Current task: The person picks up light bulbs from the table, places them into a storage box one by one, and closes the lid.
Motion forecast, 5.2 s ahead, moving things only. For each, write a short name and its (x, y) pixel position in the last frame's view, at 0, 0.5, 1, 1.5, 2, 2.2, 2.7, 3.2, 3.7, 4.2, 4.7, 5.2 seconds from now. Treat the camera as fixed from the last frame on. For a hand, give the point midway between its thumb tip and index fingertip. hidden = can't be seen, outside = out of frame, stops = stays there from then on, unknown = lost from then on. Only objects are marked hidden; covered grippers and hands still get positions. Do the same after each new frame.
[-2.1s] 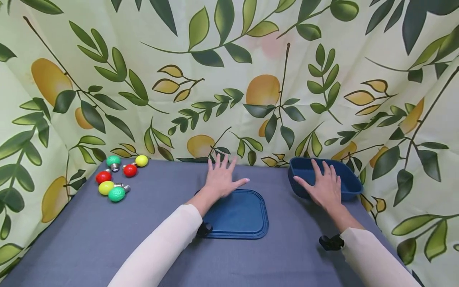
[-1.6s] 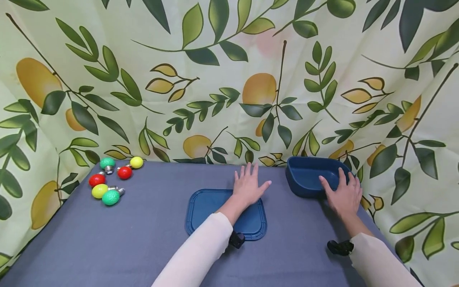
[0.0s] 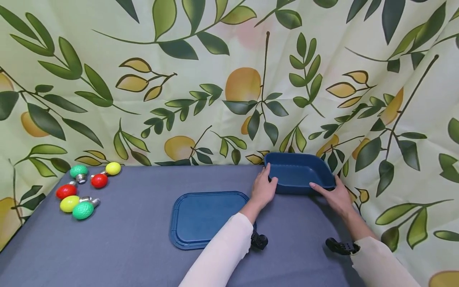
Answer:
blue storage box: (299, 173) (282, 172) (258, 169) (233, 169) (214, 170) stops
left hand: (274, 170) (256, 168) (230, 165) (204, 165) (183, 167) (184, 169) (182, 172) (182, 174) (182, 174) (182, 173) (182, 173) (177, 178)
right hand: (328, 178) (312, 178) (287, 174) (262, 171) (247, 173) stops

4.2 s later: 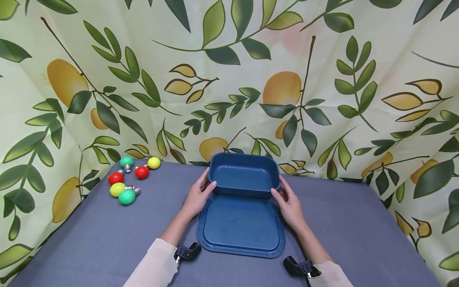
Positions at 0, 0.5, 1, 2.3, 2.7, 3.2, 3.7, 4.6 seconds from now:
green light bulb: (128, 196) (128, 196) (128, 196) (128, 196) (127, 194) (135, 195) (141, 195) (143, 197)
left hand: (214, 175) (213, 175) (209, 179) (133, 182) (133, 187) (140, 194) (143, 195) (145, 194)

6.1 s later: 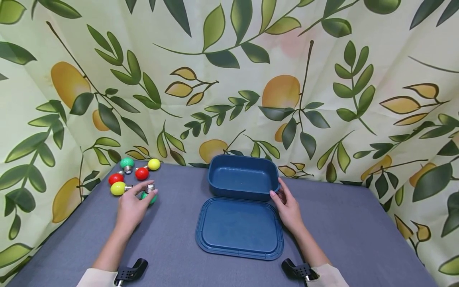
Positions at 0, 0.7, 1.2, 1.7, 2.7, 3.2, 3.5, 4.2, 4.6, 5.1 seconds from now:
green light bulb: (150, 195) (175, 186) (195, 175) (215, 169) (232, 171) (231, 170) (232, 170) (231, 174) (232, 176) (231, 178)
left hand: (154, 187) (176, 177) (198, 167) (219, 161) (236, 163) (236, 169) (236, 169) (236, 173) (237, 175) (237, 167)

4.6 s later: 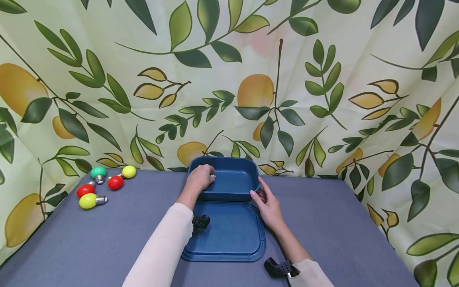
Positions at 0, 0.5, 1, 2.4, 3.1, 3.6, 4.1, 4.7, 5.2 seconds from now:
yellow light bulb: (90, 201) (90, 201) (90, 201) (90, 201) (90, 201) (90, 200) (90, 201) (95, 201) (100, 202)
left hand: (217, 177) (217, 169) (211, 162) (130, 180) (104, 188) (95, 195) (95, 200) (101, 200) (108, 201)

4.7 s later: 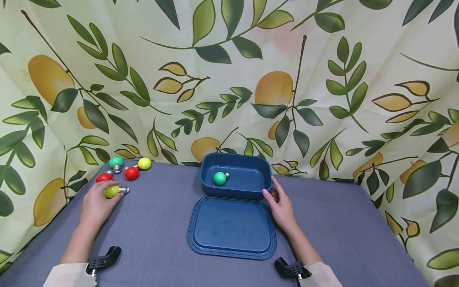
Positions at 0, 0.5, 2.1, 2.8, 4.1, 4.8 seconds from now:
yellow light bulb: (113, 191) (118, 192) (142, 195) (146, 191) (189, 172) (213, 162)
left hand: (118, 190) (125, 191) (149, 196) (155, 189) (198, 171) (221, 159)

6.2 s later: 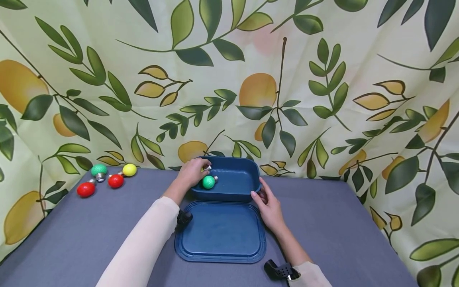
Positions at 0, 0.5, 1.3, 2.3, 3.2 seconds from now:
left hand: (211, 168) (211, 169) (211, 169) (210, 168) (202, 165)

